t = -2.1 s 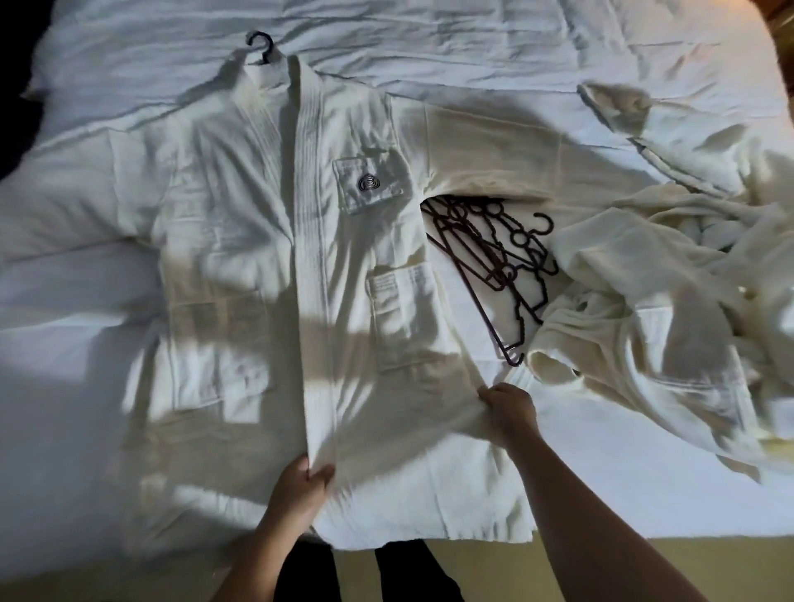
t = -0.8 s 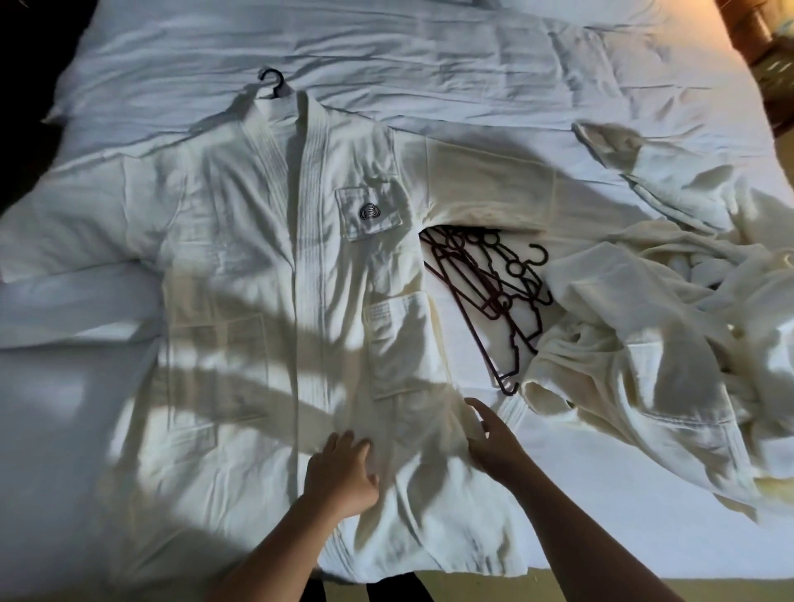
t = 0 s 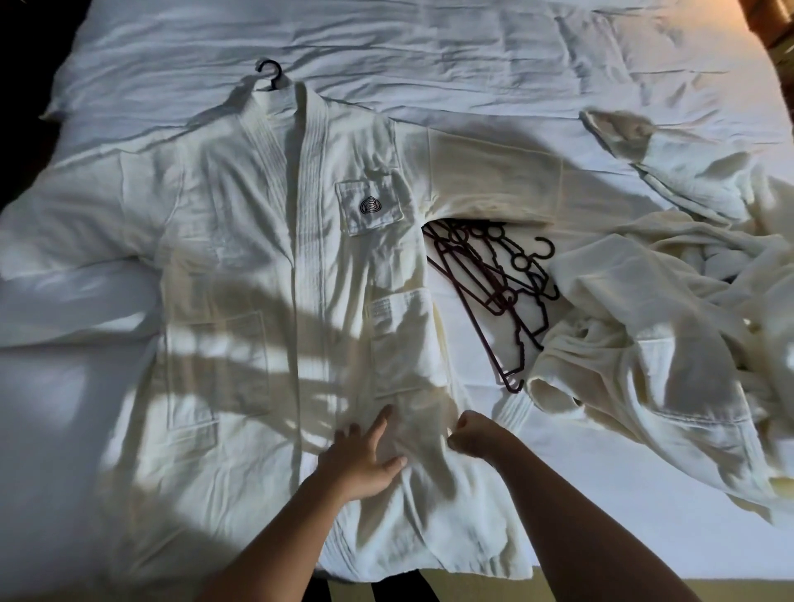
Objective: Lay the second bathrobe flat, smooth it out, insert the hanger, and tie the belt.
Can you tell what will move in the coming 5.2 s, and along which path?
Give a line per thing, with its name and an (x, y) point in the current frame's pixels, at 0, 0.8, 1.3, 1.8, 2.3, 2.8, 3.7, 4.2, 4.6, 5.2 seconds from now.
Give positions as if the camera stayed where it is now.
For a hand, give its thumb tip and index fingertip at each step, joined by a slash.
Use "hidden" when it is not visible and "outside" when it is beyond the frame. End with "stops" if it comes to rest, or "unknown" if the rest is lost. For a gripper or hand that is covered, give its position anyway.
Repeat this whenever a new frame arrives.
white bathrobe with chest logo: (304, 325) (299, 295) stops
white bathrobe belt: (87, 330) (512, 299) (438, 248) (303, 267) (325, 270) (131, 213) (271, 269) (277, 285) (264, 290) (287, 244)
left hand: (405, 457)/(389, 403) (432, 493)/(419, 514) (171, 414)/(191, 422) (118, 319)/(118, 326) (24, 279)/(21, 262) outside (186, 305)/(184, 240) (177, 281)/(184, 289) (190, 309)/(201, 331) (182, 198)/(174, 206)
right hand: (450, 443)/(461, 440) (644, 340)/(635, 306) (464, 231)/(448, 181) (326, 300)/(326, 263) (350, 265)/(339, 246) (296, 201)/(285, 139) (174, 193)/(200, 208) (198, 342)/(213, 307) (266, 360)/(237, 326) (230, 251)/(231, 221)

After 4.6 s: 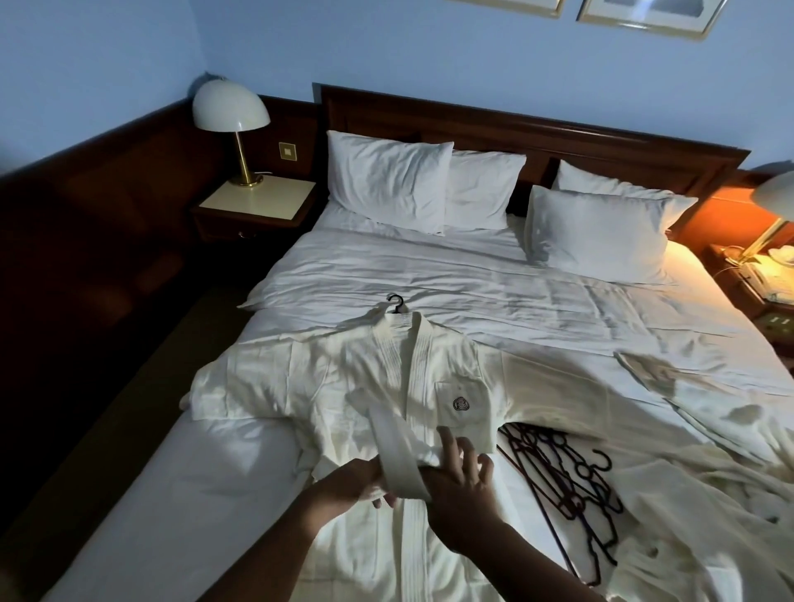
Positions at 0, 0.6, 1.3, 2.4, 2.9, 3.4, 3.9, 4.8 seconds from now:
white bathrobe belt: (401, 465) (414, 432) (412, 495) (439, 452) (424, 463) (412, 462) (408, 484) (408, 467)
left hand: (395, 479)/(400, 496) (402, 407)/(396, 411) (296, 445)/(302, 449) (441, 406)/(419, 407) (413, 427)/(419, 421) (402, 475)/(394, 448) (400, 456)/(407, 449) (402, 410)/(406, 402)
right hand: (441, 526)/(423, 496) (431, 446)/(429, 426) (519, 482)/(515, 481) (430, 456)/(420, 442) (434, 423)/(428, 435) (434, 423)/(420, 429) (428, 482)/(424, 463) (431, 469)/(407, 461)

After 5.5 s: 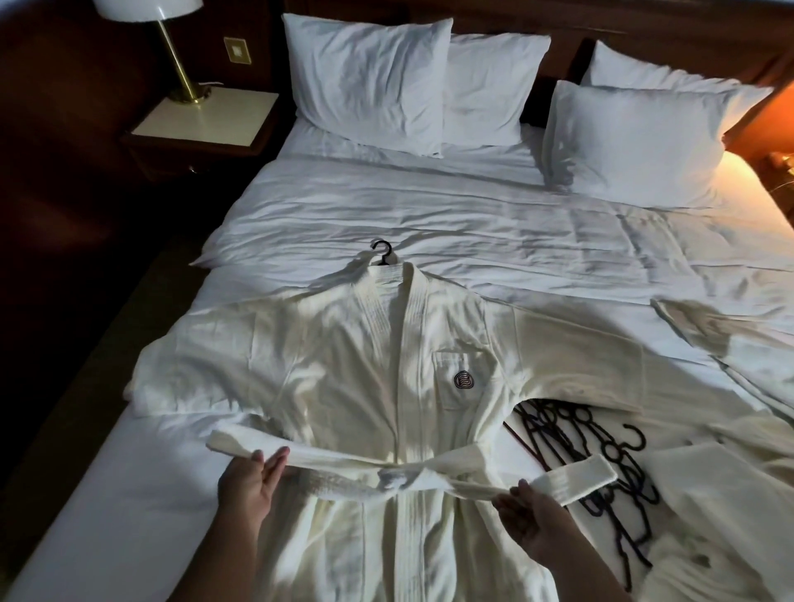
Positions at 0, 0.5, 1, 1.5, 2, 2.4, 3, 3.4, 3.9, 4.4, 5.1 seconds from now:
white bathrobe belt: (403, 477) (418, 482) (418, 482) (418, 482) (418, 482) (418, 482) (418, 482) (418, 482) (418, 482) (418, 482) hidden
dark plastic hanger: (583, 496) (583, 496) (583, 496) (583, 496) (583, 496) (583, 496) (572, 518) (580, 518) (607, 494) (497, 378) (424, 305)
left hand: (258, 457)/(259, 450) (331, 509)/(312, 449) (375, 555)/(380, 545) (441, 465)/(436, 440) (449, 454)/(445, 434) (445, 456)/(446, 434) (445, 454)/(446, 433) (444, 454)/(445, 433) (445, 455)/(445, 434) (366, 353)/(367, 345) (359, 315)/(348, 296)
right hand: (518, 489)/(514, 501) (518, 560)/(526, 529) outside/(564, 601) (591, 544)/(610, 503) (591, 589)/(583, 559) (573, 536)/(577, 485) (588, 583)/(593, 564) (606, 550)/(601, 548) (621, 509)/(611, 524) (510, 384)/(505, 376) (441, 296)/(435, 292)

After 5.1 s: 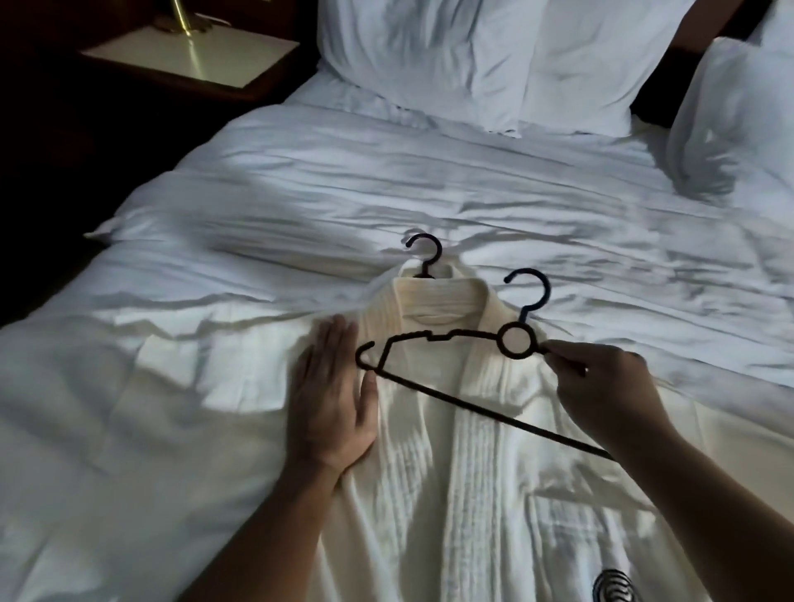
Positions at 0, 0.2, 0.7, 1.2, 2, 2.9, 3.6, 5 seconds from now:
white bathrobe with chest logo: (422, 534) (422, 534) (422, 534) (422, 534) (422, 534) (434, 524) (444, 540) (394, 520)
dark plastic hanger: (506, 370) (492, 351) (548, 332) (524, 349) (414, 333) (424, 329) stops
left hand: (364, 372)/(347, 329) (364, 370)/(347, 328) (365, 371)/(347, 325) (362, 371)/(345, 325) (362, 370)/(352, 326) (367, 385)/(391, 339) (365, 376)/(376, 362) (379, 364)/(371, 327)
right hand: (552, 357)/(537, 347) (539, 338)/(523, 325) (612, 323)/(590, 321) (562, 323)/(549, 314) (448, 306)/(440, 304) (491, 396)/(497, 403) (566, 393)/(561, 404) (618, 465)/(643, 424)

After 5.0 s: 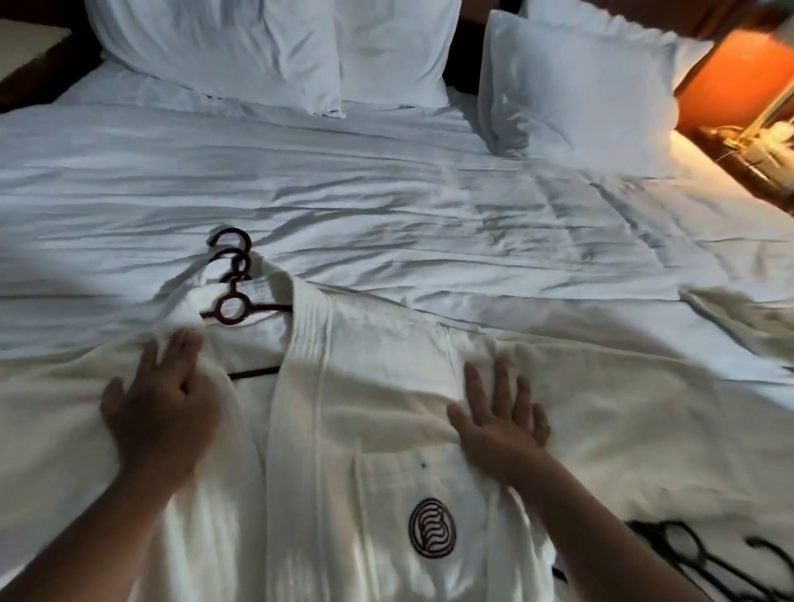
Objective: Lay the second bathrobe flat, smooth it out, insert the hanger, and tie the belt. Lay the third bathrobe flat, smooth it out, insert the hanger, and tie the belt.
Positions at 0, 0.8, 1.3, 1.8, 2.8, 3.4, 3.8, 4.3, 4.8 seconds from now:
white bathrobe with chest logo: (273, 534) (273, 534) (273, 534) (273, 534) outside outside stops
left hand: (193, 380)/(186, 343) (421, 388)/(404, 342) (427, 392)/(413, 342) unknown
right hand: (451, 407)/(469, 363) (670, 400)/(684, 371) (592, 414)/(602, 377) outside unknown

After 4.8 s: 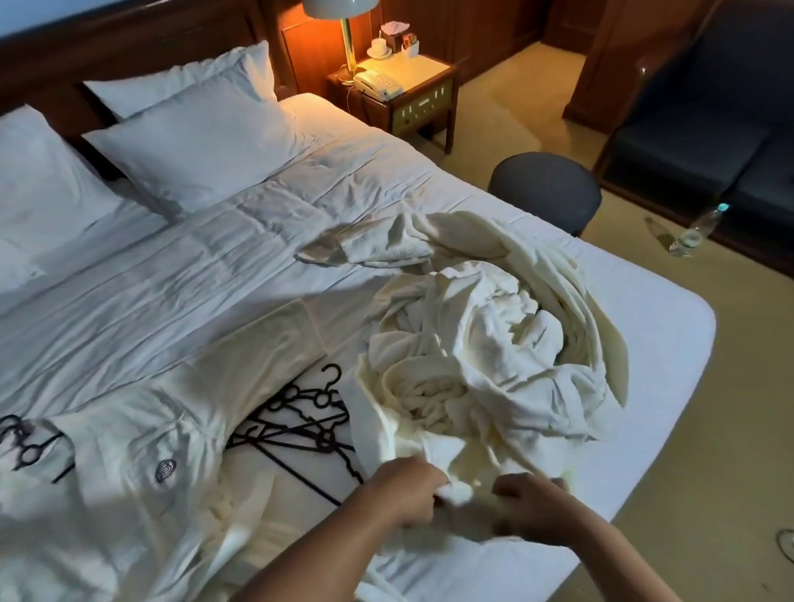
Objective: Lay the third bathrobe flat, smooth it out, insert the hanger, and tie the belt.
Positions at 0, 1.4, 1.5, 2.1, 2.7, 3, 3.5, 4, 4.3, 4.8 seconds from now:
white bathrobe: (459, 453) (179, 600) outside outside outside outside (313, 591) (328, 568) (318, 563) (166, 419)
right hand: (496, 523)/(508, 512) outside outside outside outside outside outside outside/(313, 578) outside unknown

